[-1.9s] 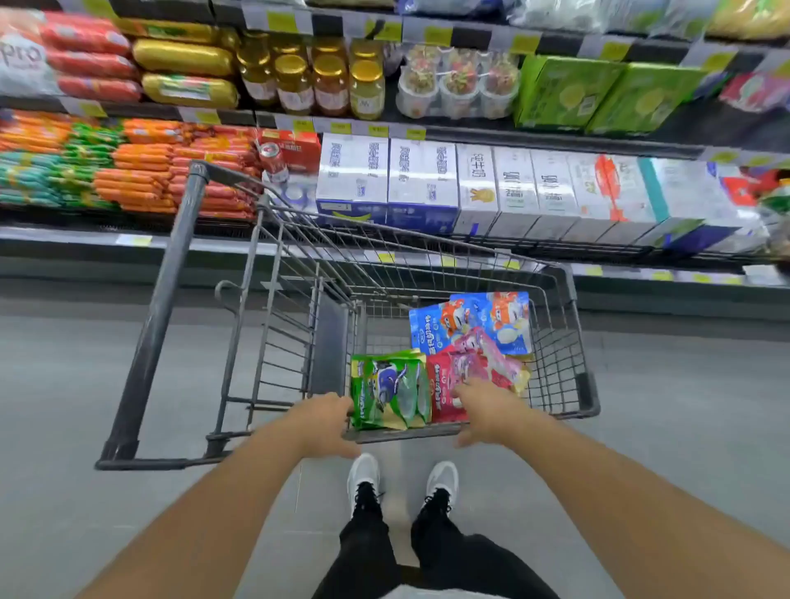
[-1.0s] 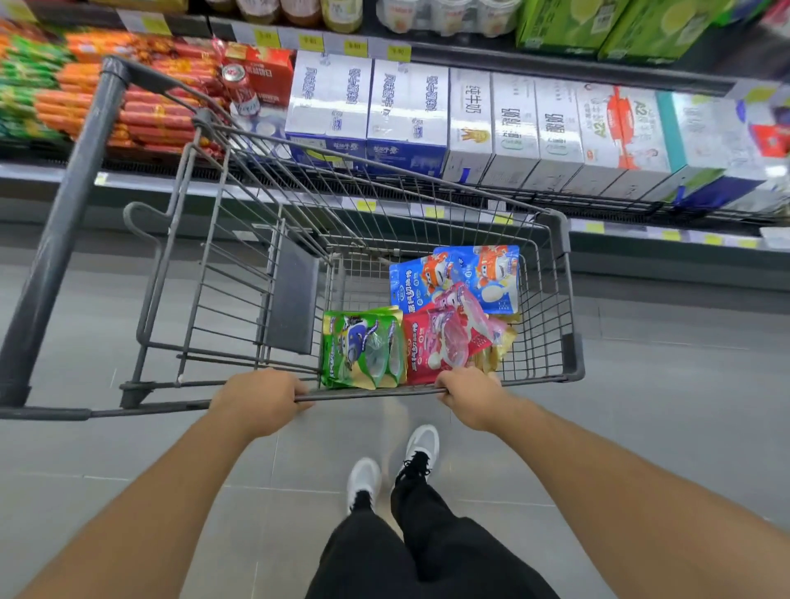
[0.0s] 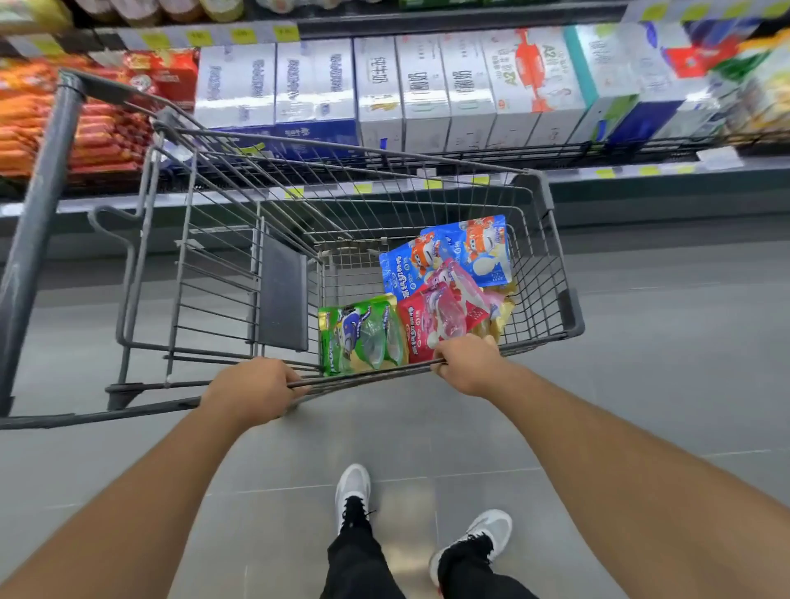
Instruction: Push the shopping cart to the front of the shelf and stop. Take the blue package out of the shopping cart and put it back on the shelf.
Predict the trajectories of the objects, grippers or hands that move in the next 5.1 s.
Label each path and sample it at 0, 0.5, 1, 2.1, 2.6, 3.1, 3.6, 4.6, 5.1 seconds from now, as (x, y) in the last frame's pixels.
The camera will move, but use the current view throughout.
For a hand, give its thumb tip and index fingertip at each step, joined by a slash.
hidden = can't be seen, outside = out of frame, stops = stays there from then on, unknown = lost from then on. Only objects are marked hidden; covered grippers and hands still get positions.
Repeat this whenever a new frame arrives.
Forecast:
gray wire shopping cart: (321, 266) (421, 246) (489, 226) (639, 216) (652, 214) (622, 234) stops
blue cheese stick pouch: (413, 263) (413, 263) (413, 263) (413, 263) (413, 263) (413, 263) (413, 263) (676, 208) (671, 225)
blue cheese stick pouch: (478, 249) (478, 249) (478, 249) (478, 249) (478, 249) (478, 249) (478, 249) (680, 282) (699, 272)
left hand: (305, 385)/(297, 398) (428, 345)/(419, 356) (525, 321)/(508, 331) (732, 298)/(727, 313) (780, 280)/(720, 252) outside/(760, 218) (780, 213)/(747, 225) (669, 199)/(645, 223) (677, 204)/(647, 247)
right hand: (435, 360)/(442, 361) (551, 322)/(545, 328) (635, 303)/(627, 310) outside outside outside (754, 170)/(738, 170) (736, 200)/(720, 174) (744, 201)/(732, 193)

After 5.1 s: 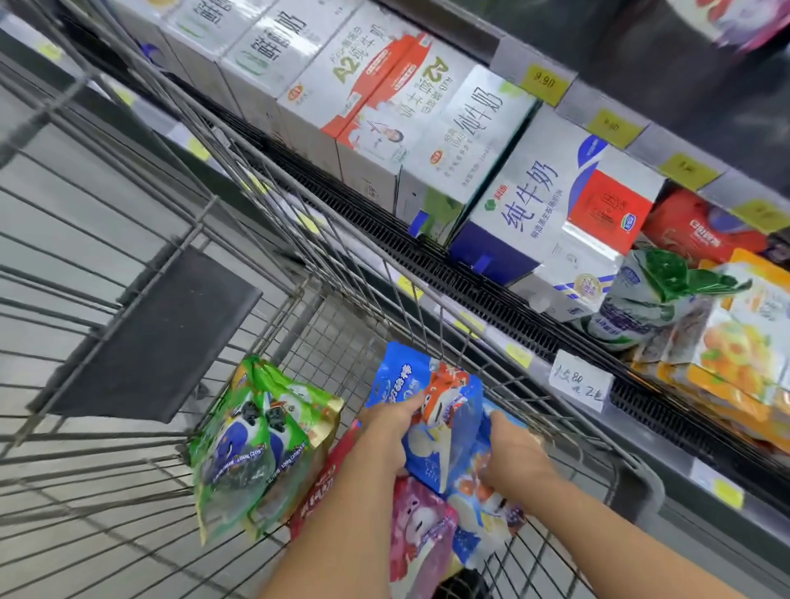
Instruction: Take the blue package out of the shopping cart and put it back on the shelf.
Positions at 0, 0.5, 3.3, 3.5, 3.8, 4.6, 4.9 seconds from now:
blue cheese stick pouch: (427, 411) (413, 406) hidden outside outside outside outside
blue cheese stick pouch: (484, 488) (491, 490) outside outside stops
left hand: (433, 392)/(398, 414) (417, 415)/(417, 416) unknown
right hand: (488, 460)/(489, 436) (460, 490)/(484, 469) outside outside outside outside outside

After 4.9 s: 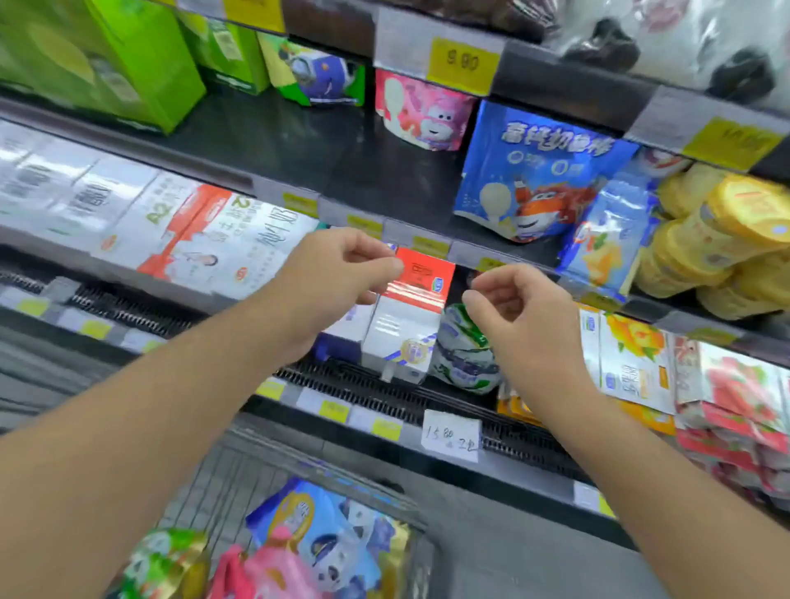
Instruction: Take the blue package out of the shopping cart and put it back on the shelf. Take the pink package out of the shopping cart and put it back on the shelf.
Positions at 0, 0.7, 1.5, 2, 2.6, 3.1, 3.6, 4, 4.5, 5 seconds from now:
pink cheese stick pouch: (253, 574) outside outside outside outside outside (151, 278) (178, 238) (176, 226) (186, 223)
pink cheese stick pouch: hidden outside outside outside outside (210, 378) (357, 174) (371, 119) (384, 113) (404, 105)
left hand: (396, 270)/(392, 266) outside outside outside outside outside (171, 280)/(177, 235) (185, 248)/(185, 213) (184, 243)/(186, 209) (195, 238)/(198, 200)
right hand: (468, 294)/(473, 289) outside outside (248, 568)/(237, 528) outside (234, 429)/(222, 390) (362, 227)/(373, 203) (374, 143)/(391, 131) (379, 154)/(406, 134) (427, 140)/(441, 128)

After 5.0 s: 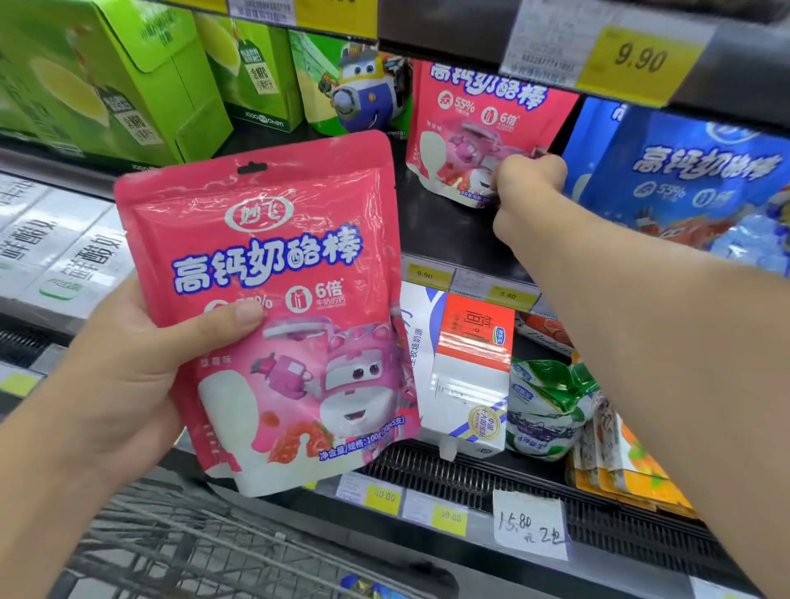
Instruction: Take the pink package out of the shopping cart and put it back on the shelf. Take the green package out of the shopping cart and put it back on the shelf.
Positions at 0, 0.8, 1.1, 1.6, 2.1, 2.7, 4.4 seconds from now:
pink cheese stick pouch: (272, 315) (414, 184) (470, 152) (473, 150) (478, 153) (477, 145) (477, 145)
pink cheese stick pouch: (481, 133) (547, 149) hidden hidden hidden hidden hidden
left hand: (255, 317)/(258, 263) (413, 191)/(391, 135) (459, 162)/(433, 116) (452, 219)/(414, 180) (442, 218)/(400, 170) (234, 373)/(228, 372) outside
right hand: (505, 173)/(521, 158) (417, 261)/(425, 222) (492, 214)/(508, 171) (486, 225)/(504, 194) (476, 245)/(505, 215) (378, 399)/(354, 392) outside

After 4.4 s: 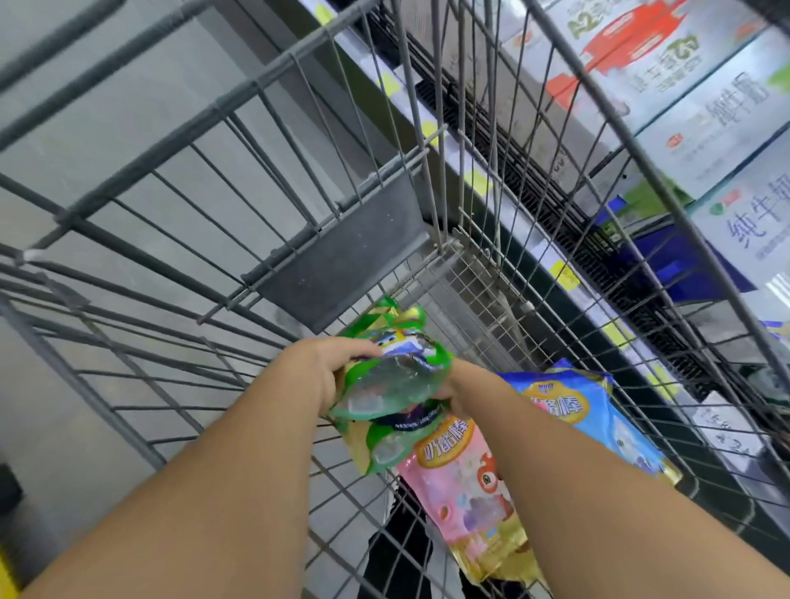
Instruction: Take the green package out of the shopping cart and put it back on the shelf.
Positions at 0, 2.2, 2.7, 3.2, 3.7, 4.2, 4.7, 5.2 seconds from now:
green cheese stick pouch: (391, 371) outside outside outside outside outside outside outside
green cheese stick pouch: (397, 430) outside outside outside hidden hidden hidden hidden
left hand: (389, 363)/(383, 370) outside outside outside outside outside outside outside
right hand: (392, 406)/(397, 397) outside unknown

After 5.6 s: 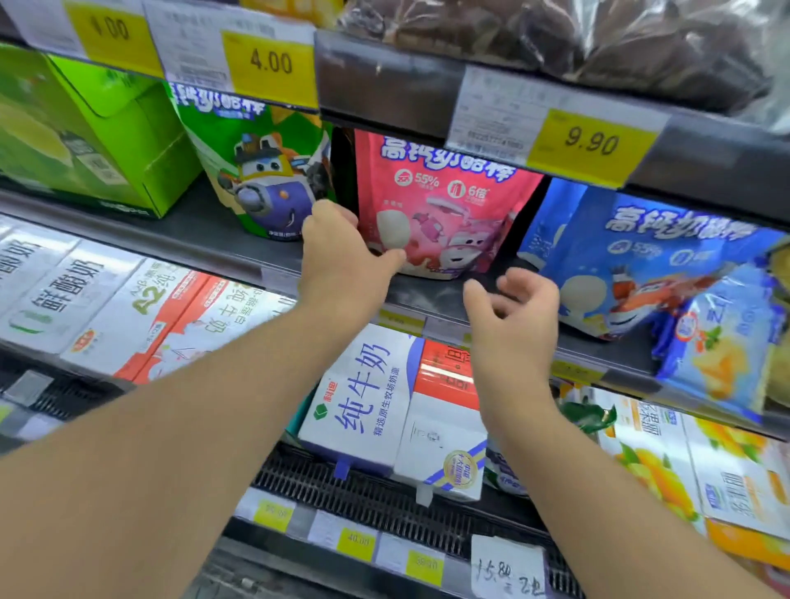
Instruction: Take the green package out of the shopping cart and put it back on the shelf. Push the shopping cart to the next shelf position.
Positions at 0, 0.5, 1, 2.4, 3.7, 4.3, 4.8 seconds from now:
gray wire shopping cart: (235, 580) (235, 580) (235, 580) (235, 580) (179, 526) (183, 577) outside
blue cheese stick pouch: (642, 266) (647, 267) (638, 263) (626, 263) stops
left hand: (407, 253)/(357, 224) (567, 269)/(544, 261) (560, 263)/(543, 253) unknown
right hand: (471, 280)/(503, 271) (622, 264)/(703, 269) (612, 264)/(681, 259) unknown

